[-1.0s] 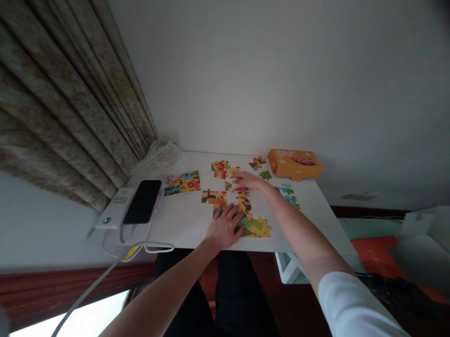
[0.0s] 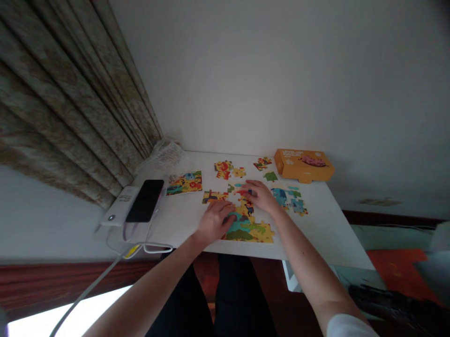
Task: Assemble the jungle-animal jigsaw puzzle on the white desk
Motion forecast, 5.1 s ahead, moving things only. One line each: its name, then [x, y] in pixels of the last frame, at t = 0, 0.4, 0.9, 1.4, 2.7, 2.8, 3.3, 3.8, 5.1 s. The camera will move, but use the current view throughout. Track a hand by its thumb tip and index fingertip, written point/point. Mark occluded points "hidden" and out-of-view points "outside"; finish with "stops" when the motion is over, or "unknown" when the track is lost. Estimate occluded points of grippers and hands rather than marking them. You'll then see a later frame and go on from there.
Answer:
yellow-orange puzzle piece: [222, 196] [222, 198] [221, 197] [222, 198] [221, 200] [222, 200] [231, 198] [236, 201] hidden
left hand: [231, 216]/[235, 209] [215, 204]/[221, 194] [215, 203]/[220, 194] [220, 209]/[225, 191] [220, 195]/[221, 196] [220, 194]/[221, 196] [231, 194]/[231, 191] [224, 206]/[227, 200] [241, 217]/[241, 202]
right hand: [244, 193]/[241, 187] [243, 193]/[240, 189] [241, 208]/[239, 189] [240, 209]/[240, 189] [226, 231]/[223, 218] [226, 231]/[223, 218] [226, 231]/[223, 218] [244, 203]/[240, 199] [242, 195]/[236, 190]

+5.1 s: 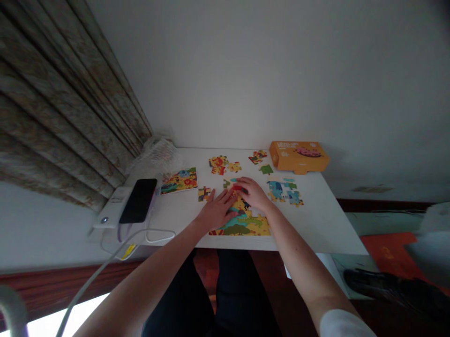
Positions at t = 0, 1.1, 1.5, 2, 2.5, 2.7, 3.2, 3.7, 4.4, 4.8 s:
tree-trunk edge puzzle piece: [205, 194] [205, 190] [215, 192] [217, 194] hidden hidden hidden hidden [215, 192] [215, 192]
left hand: [237, 212]/[237, 197] [205, 195]/[208, 185] [216, 192]/[219, 187] [215, 191]/[219, 186] [222, 212]/[226, 200] [222, 212]/[226, 200] [220, 210]/[225, 199] [221, 210]/[226, 198] [219, 209]/[225, 201] [236, 208]/[240, 201]
right hand: [238, 190]/[232, 185] [233, 197]/[232, 187] [232, 199]/[231, 190] [233, 196]/[232, 185] [232, 194]/[232, 186] [233, 194]/[232, 187] [238, 186]/[235, 181] [237, 187]/[236, 183] [276, 191]/[270, 181] [275, 195]/[270, 177]

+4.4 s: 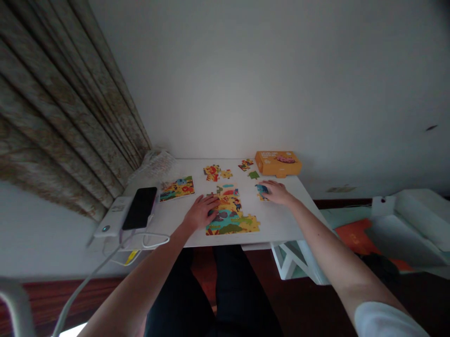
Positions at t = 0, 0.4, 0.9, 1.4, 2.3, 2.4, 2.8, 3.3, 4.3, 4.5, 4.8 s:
blue elephant-head puzzle piece: [262, 188] [262, 188] [262, 186] [263, 188] [245, 188] stops
blue and yellow puzzle piece: [264, 197] [264, 197] [264, 197] hidden hidden hidden hidden hidden [256, 197] [248, 197] [246, 199]
left hand: [215, 211]/[220, 204] [230, 209]/[233, 203] [236, 209]/[237, 200] stops
right hand: [262, 193]/[257, 185] [262, 197]/[257, 181] [263, 191]/[262, 187] [265, 190]/[266, 191] [243, 188]/[244, 183] [243, 187]/[242, 183] [241, 186]/[241, 183] [253, 183]/[251, 181] [256, 202]/[251, 193] [249, 201]/[244, 195] [246, 201]/[242, 198]

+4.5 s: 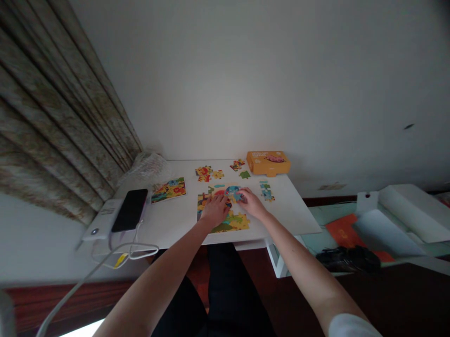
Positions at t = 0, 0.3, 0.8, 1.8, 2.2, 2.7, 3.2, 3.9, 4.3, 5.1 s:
white and turquoise corner puzzle piece: [264, 184] [264, 184] [264, 184] [264, 184] [264, 184] [264, 178] [251, 189] [245, 185] stops
left hand: [228, 207]/[229, 199] [228, 206]/[230, 198] [230, 205]/[231, 199] [225, 220]/[223, 209] [224, 220]/[222, 209] [223, 221]/[223, 210] [239, 196]/[239, 190] [239, 196]/[239, 190] [238, 194]/[239, 192] [224, 213]/[222, 201]
right hand: [240, 201]/[235, 195] [237, 201]/[233, 198] [237, 201]/[231, 196] [264, 186]/[269, 182] [261, 187]/[265, 179] [261, 182]/[263, 180] [250, 192]/[252, 185] [243, 187]/[243, 181] [242, 188]/[238, 184] [268, 191]/[268, 186]

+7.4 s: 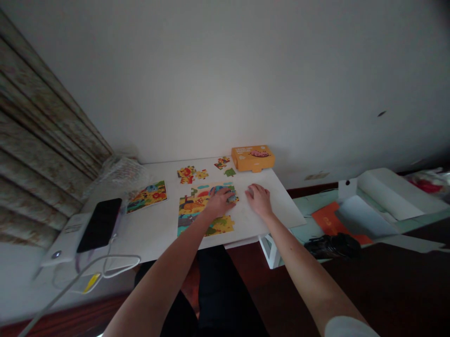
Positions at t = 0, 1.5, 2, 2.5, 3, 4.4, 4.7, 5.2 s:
left hand: [233, 203]/[235, 195] [218, 208]/[221, 204] [193, 233]/[196, 217] [193, 230]/[197, 217] [192, 228]/[197, 216] [190, 177]/[186, 169] stops
right hand: [248, 191]/[248, 188] [232, 202]/[229, 195] [234, 199]/[233, 192] [234, 198]/[236, 190] [234, 196]/[237, 189] [234, 195]/[236, 189] [237, 193]/[236, 189] [234, 186]/[232, 182]

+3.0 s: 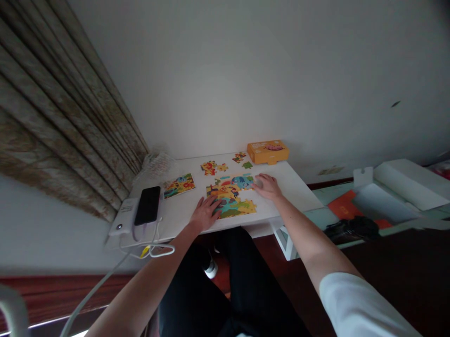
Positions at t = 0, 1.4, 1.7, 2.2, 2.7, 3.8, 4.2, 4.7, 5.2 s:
red lion puzzle piece: [210, 172] [209, 168] [209, 169] [207, 169] [207, 183] stops
orange animal-pattern puzzle piece: [205, 167] [205, 167] [205, 167] [205, 167] [205, 167] [208, 170] [216, 170] [212, 173] [212, 173]
left hand: [219, 210]/[222, 201] [212, 169]/[208, 163] [212, 169]/[207, 163] [210, 170]/[207, 165] [210, 185]/[207, 179] [212, 188]/[211, 181] [214, 186]/[212, 181] [207, 183]/[207, 179] [208, 186]/[214, 185]
right hand: [253, 184]/[254, 178] [253, 183]/[254, 178] [255, 181]/[254, 178] [252, 176]/[250, 173] [233, 158]/[236, 154] [212, 177]/[212, 170] [220, 173]/[217, 171] [213, 167]/[208, 161] [217, 158]/[216, 159]

